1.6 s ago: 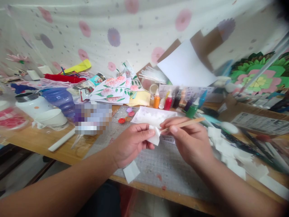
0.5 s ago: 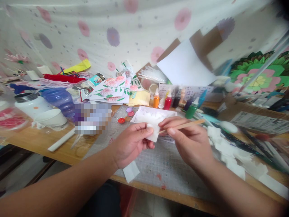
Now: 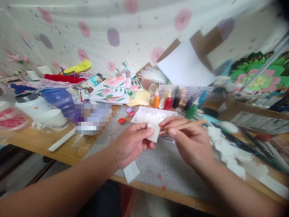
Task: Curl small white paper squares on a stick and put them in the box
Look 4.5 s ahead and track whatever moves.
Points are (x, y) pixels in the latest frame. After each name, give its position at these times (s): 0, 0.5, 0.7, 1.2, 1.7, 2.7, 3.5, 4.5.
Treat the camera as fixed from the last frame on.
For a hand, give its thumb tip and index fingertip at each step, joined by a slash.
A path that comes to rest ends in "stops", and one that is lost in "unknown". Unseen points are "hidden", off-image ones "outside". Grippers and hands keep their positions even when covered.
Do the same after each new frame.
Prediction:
small white paper square: (153, 132) (155, 132) (155, 129) (155, 129) (156, 127) (151, 131) (153, 132) (154, 133)
left hand: (156, 129)/(156, 135) (156, 130)/(149, 137) (162, 138)/(155, 137) (153, 128)/(151, 134) (152, 121)/(150, 117) (157, 131)/(154, 139) (160, 134)/(155, 137) (158, 134)/(153, 139)
right hand: (168, 131)/(167, 132) (165, 130)/(163, 132) (163, 130)/(161, 132) (165, 127)/(163, 130) (168, 126)/(169, 128) (166, 131)/(167, 130) (164, 132)/(162, 134) (163, 132)/(160, 134)

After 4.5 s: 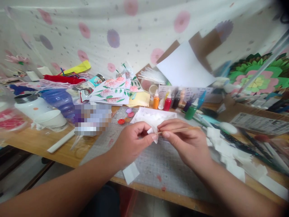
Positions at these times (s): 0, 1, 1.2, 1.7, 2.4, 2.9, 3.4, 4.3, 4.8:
thin wooden stick: (179, 130) (180, 129) (179, 129) (179, 132) (179, 132) (176, 132) (188, 113) (185, 114) (183, 118)
small white paper square: (154, 134) (153, 132) (153, 133) (152, 133) (153, 134) (153, 133) (158, 121) hidden hidden
left hand: (158, 135)/(152, 140) (157, 133)/(153, 135) (155, 130)/(151, 136) (154, 128)/(151, 136) (155, 128)/(152, 136) (157, 136)/(152, 141) (152, 131)/(150, 137) (151, 127)/(148, 135) (152, 126)/(149, 132)
right hand: (162, 133)/(159, 136) (163, 132)/(161, 135) (163, 133)/(161, 134) (162, 135)/(159, 137) (162, 135)/(158, 137) (161, 134)/(158, 136) (174, 114)/(172, 116) (173, 115)/(172, 117) (171, 119)/(168, 122)

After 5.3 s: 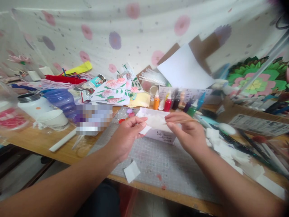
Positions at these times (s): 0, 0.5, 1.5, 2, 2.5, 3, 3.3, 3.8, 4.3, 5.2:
thin wooden stick: (182, 121) (182, 119) (176, 127) (177, 130) (176, 130) (176, 130) (176, 131) (176, 129) (176, 131) (179, 131)
small white paper square: (145, 129) (146, 129) (154, 134) stops
left hand: (148, 122)/(146, 126) (147, 120)/(145, 126) (156, 135)/(152, 126) (157, 135)/(154, 125) (156, 135)/(153, 126) (156, 136)/(152, 127) stops
right hand: (168, 124)/(166, 128) (169, 118)/(168, 122) (162, 131)/(160, 135) (162, 132)/(158, 137) (162, 132)/(159, 137) (161, 133)/(158, 138) (161, 133)/(158, 139) (162, 133)/(159, 137) stops

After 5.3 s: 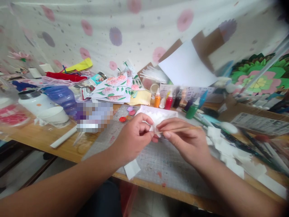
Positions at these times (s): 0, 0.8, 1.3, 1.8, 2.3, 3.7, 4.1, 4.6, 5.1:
thin wooden stick: (180, 130) (187, 115) (185, 128) (178, 128) stops
right hand: (163, 133)/(159, 136) (173, 116)/(172, 120) (168, 127)/(164, 130) (163, 130)/(160, 135) stops

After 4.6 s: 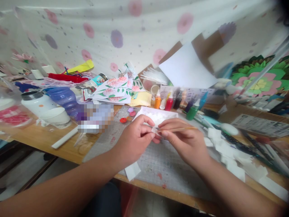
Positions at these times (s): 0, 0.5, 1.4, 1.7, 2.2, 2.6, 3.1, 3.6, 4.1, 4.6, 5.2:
thin wooden stick: (177, 129) (177, 129) (177, 130) (177, 133) (188, 114) (187, 116) (188, 117) (182, 128) (189, 133) (191, 141) (189, 143)
small white paper square: (155, 130) (155, 132) (156, 133) (155, 131) (149, 118) (149, 120) hidden hidden hidden hidden hidden
small white paper square: (133, 171) (133, 171) (133, 171) (133, 171) (133, 171) (133, 171) (136, 172) (148, 132) (154, 132) stops
left hand: (156, 133)/(153, 127) (156, 134)/(152, 127) (154, 132)/(152, 128) (154, 131)/(152, 129) (143, 120)/(144, 118) (139, 122)/(143, 121) (136, 169)/(133, 167) (155, 134)/(151, 138) (159, 129)/(159, 137) (159, 129)/(160, 134) (159, 128)/(159, 134)
right hand: (162, 131)/(157, 135) (162, 131)/(158, 135) (162, 132)/(159, 136) (161, 134)/(156, 138) (176, 112)/(175, 116) (178, 112)/(177, 116) (174, 115)/(174, 119) (168, 133)/(167, 134) (171, 135)/(169, 134) (171, 140)/(164, 139) (169, 142)/(161, 140)

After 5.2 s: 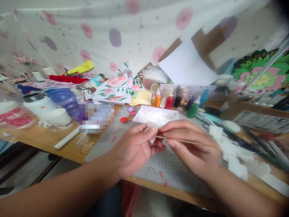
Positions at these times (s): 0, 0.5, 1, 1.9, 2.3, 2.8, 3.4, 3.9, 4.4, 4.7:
thin wooden stick: (188, 142) (189, 144) (190, 137) (186, 135) (183, 127) (184, 126) (182, 127) (187, 130) (188, 132) (186, 132)
left hand: (159, 127)/(158, 133) (159, 127)/(159, 133) (161, 130)/(157, 133) (159, 125)/(157, 130) (158, 128)/(155, 134) (157, 130)/(149, 133) (160, 134)/(158, 126) (158, 134)/(155, 136) (158, 137)/(156, 140) (158, 138)/(156, 141)
right hand: (168, 140)/(160, 139) (168, 141)/(161, 139) (169, 135)/(163, 136) (165, 136)/(161, 139) (165, 130)/(163, 135) (170, 129)/(170, 132) (168, 131)/(168, 133) (170, 134)/(169, 133) (170, 137)/(167, 135) (169, 137)/(164, 136)

